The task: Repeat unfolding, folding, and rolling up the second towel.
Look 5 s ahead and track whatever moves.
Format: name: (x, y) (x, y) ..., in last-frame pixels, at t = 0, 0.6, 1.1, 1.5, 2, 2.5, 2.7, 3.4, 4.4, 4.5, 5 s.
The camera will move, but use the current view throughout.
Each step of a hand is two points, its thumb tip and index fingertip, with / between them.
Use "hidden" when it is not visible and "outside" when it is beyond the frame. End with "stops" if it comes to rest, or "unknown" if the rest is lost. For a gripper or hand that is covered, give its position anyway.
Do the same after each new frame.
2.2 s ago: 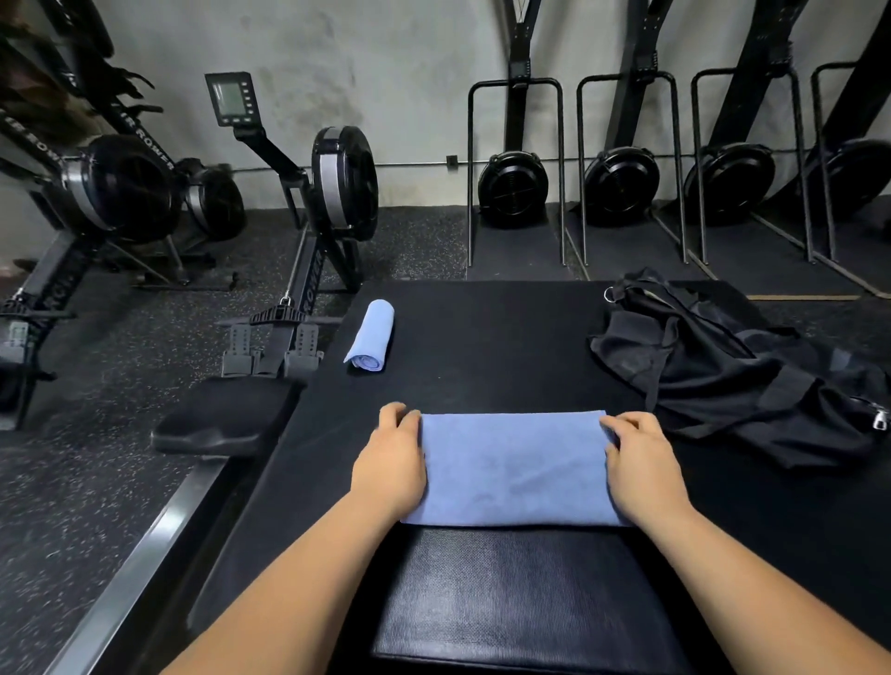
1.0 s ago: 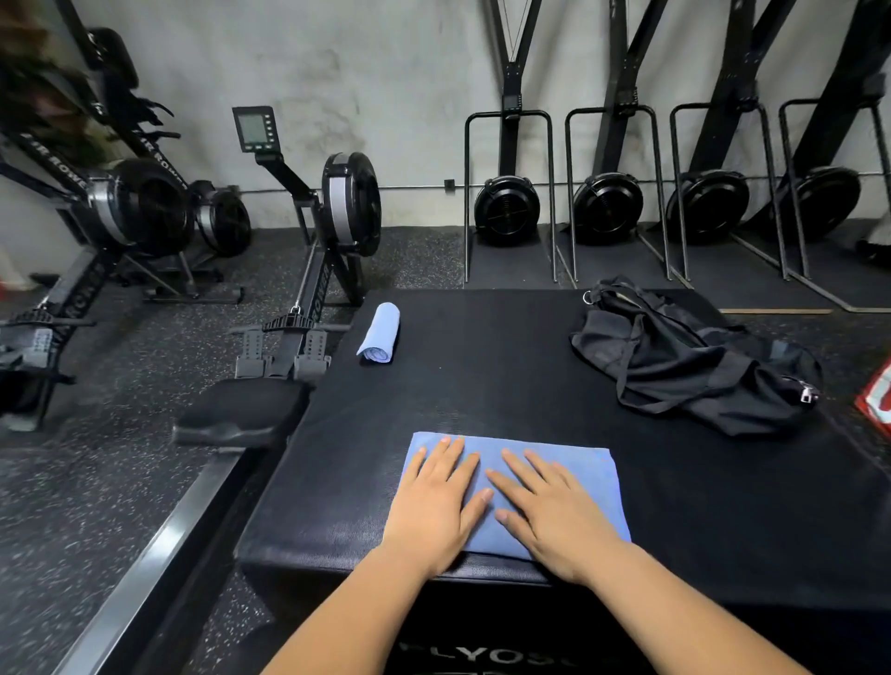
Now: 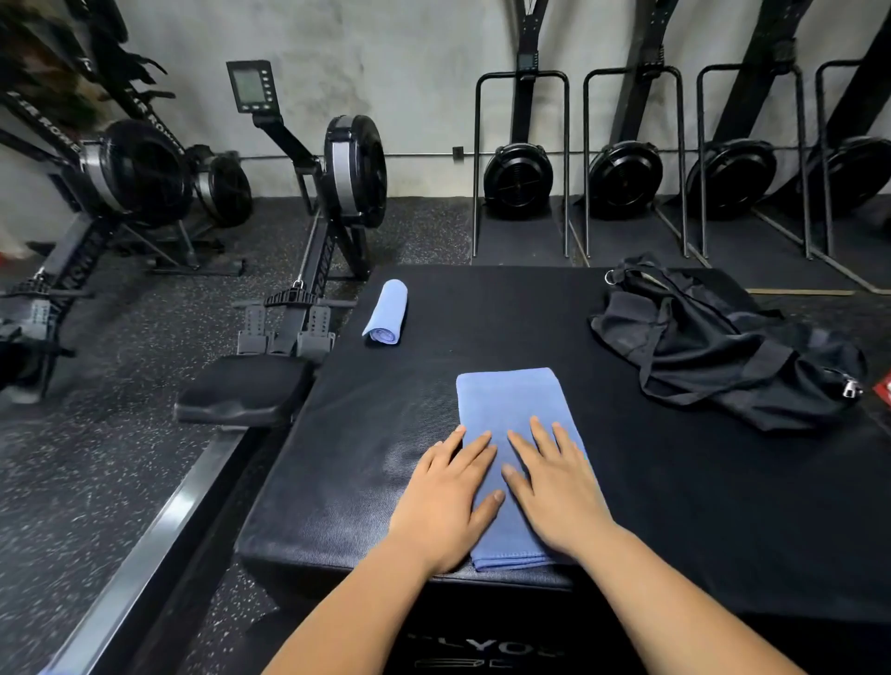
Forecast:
light blue towel: (518, 466) (536, 469) (537, 475) (538, 470) (540, 464) (535, 458) (535, 458) (535, 450) (537, 451) (537, 449) (533, 465)
left hand: (500, 488)/(492, 441) (517, 528)/(512, 464) (503, 529)/(495, 510) (516, 546)/(493, 524) (500, 541)/(489, 526) (482, 495)/(469, 515) (481, 502)/(470, 495) (478, 508)/(479, 496) (487, 506)/(482, 483) (484, 505)/(480, 480) (481, 493)/(465, 497)
right hand: (508, 463)/(515, 425) (549, 523)/(551, 461) (559, 562)/(571, 534) (555, 555)/(566, 535) (563, 534)/(580, 530) (591, 509)/(609, 531) (591, 513)/(609, 520) (598, 516)/(596, 502) (594, 518)/(598, 489) (596, 515)/(599, 486) (595, 499)/(609, 495)

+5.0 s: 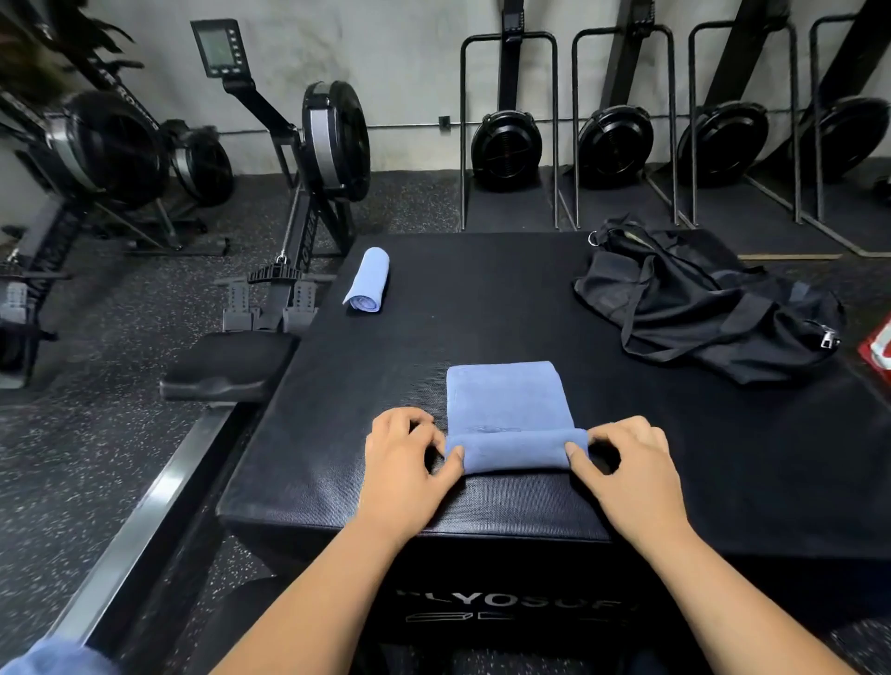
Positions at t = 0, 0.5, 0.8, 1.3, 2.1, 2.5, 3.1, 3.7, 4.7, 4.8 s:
light blue towel: (511, 420) (511, 414) (510, 415) (509, 433) (510, 435) (507, 424) (451, 414) (428, 360) (398, 274) (396, 272)
left hand: (459, 449)/(444, 454) (467, 460)/(454, 436) (455, 443)/(449, 440) (452, 443)/(453, 433) (454, 426)/(439, 457) (462, 408)/(450, 415) (441, 455)/(437, 411) (411, 398)/(413, 372) (380, 350)/(365, 328) (379, 349)/(364, 328)
right hand: (571, 451)/(585, 447) (566, 467)/(572, 425) (575, 445)/(577, 437) (576, 451)/(577, 431) (565, 433)/(574, 432) (558, 420)/(547, 423) (482, 439)/(469, 406) (430, 402)/(436, 360) (402, 305)/(408, 275) (399, 302)/(406, 271)

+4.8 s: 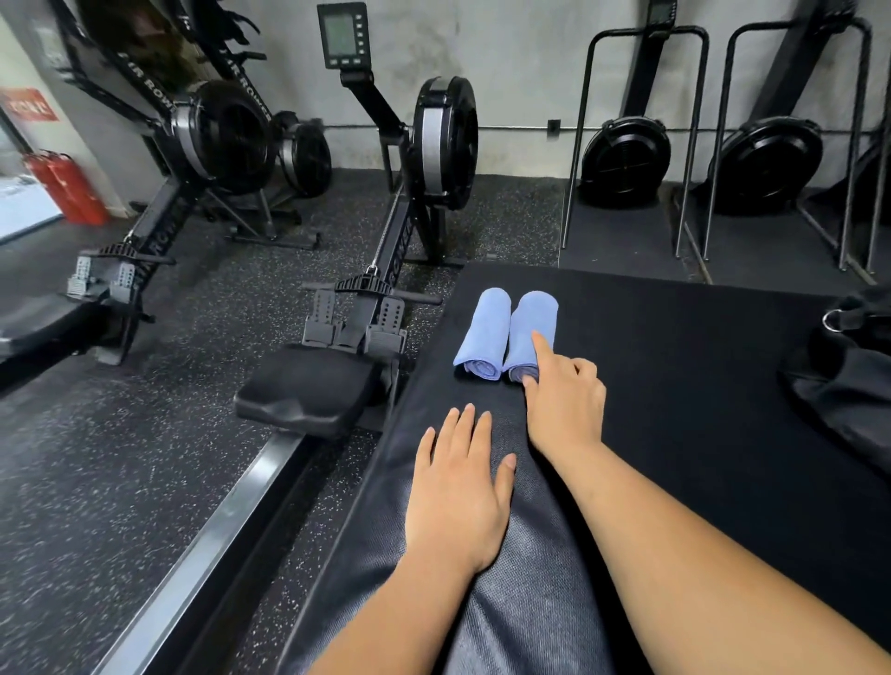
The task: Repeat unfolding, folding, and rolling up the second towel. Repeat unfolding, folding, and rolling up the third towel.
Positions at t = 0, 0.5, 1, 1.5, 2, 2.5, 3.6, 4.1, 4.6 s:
left hand: (506, 454)/(483, 412) (501, 455)/(486, 417) (349, 541)/(322, 476) outside outside outside outside outside outside
right hand: (529, 374)/(543, 334) (529, 406)/(532, 356) (398, 504)/(411, 425) outside/(113, 642) outside outside outside outside outside

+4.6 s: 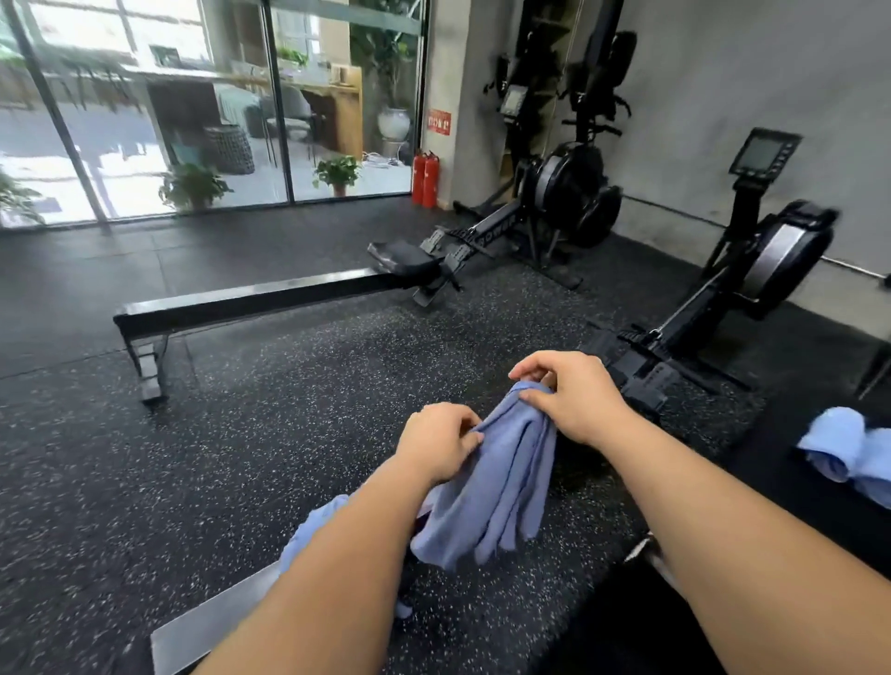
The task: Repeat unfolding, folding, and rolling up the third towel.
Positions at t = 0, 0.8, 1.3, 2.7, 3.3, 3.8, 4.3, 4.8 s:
light blue towel: (494, 476) outside outside outside outside outside outside outside
left hand: (480, 434)/(479, 433) outside outside outside outside outside outside outside
right hand: (525, 396)/(514, 381) outside outside outside outside outside outside outside

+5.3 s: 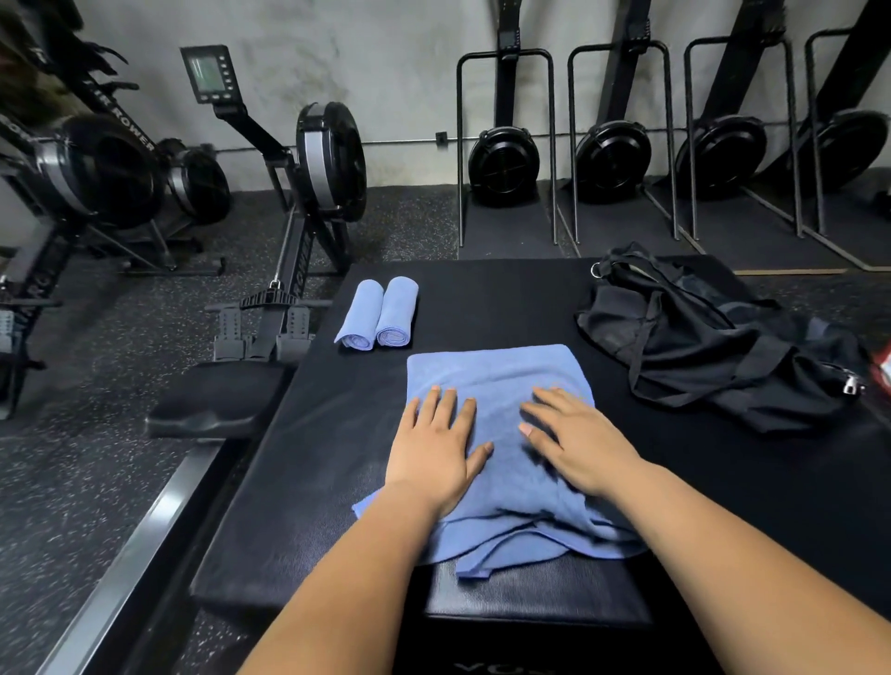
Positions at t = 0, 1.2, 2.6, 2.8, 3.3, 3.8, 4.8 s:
light blue towel: (498, 457) (500, 474) (500, 469) (508, 499) (510, 502) (510, 466) (504, 457)
left hand: (486, 441)/(467, 400) (437, 556)/(431, 544) (434, 500)/(428, 495) (428, 539)/(423, 526) (410, 454)/(397, 457) (406, 391)/(395, 382) (411, 381)/(409, 383)
right hand: (524, 427)/(525, 404) (501, 562)/(505, 546) (579, 488)/(565, 486) (596, 515)/(612, 543) (620, 440)/(623, 447) (599, 386)/(596, 392) (577, 376)/(579, 378)

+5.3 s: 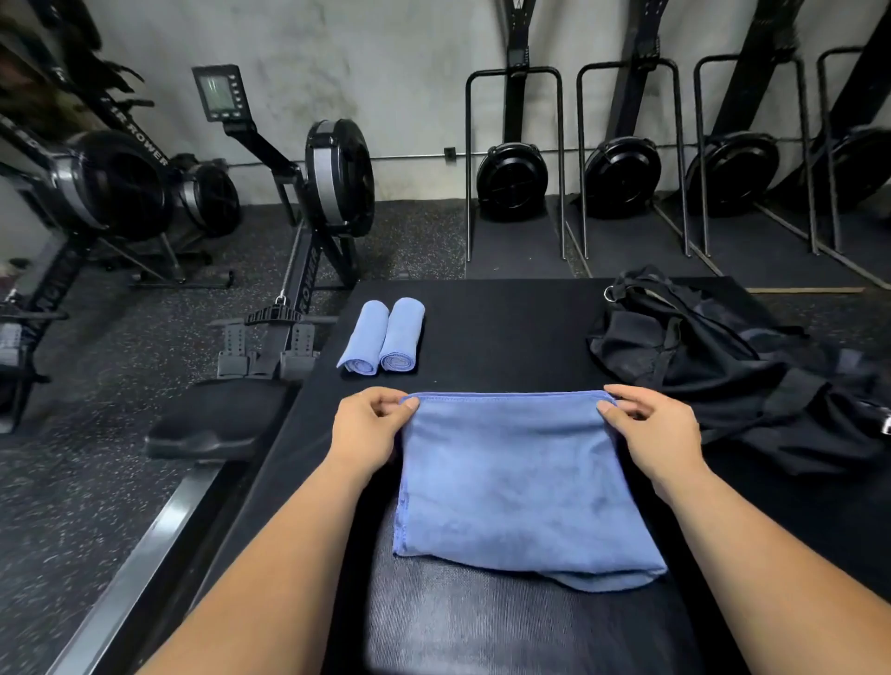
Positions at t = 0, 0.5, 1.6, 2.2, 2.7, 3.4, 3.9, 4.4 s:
light blue towel: (515, 484) (536, 488) (552, 635) (517, 608) (509, 537) (506, 518) (510, 541) (515, 551)
left hand: (414, 402)/(409, 404) (401, 389)/(396, 393) (165, 244)/(201, 270) (366, 430)/(360, 440) (471, 499)/(442, 450) (462, 501)/(457, 486) (482, 596)/(463, 516) (521, 636)/(511, 547)
right hand: (603, 407)/(607, 390) (657, 389)/(664, 382) outside (654, 432)/(660, 439) (543, 486)/(565, 452) (543, 488)/(570, 463) (541, 586)/(549, 515) (652, 625)/(679, 613)

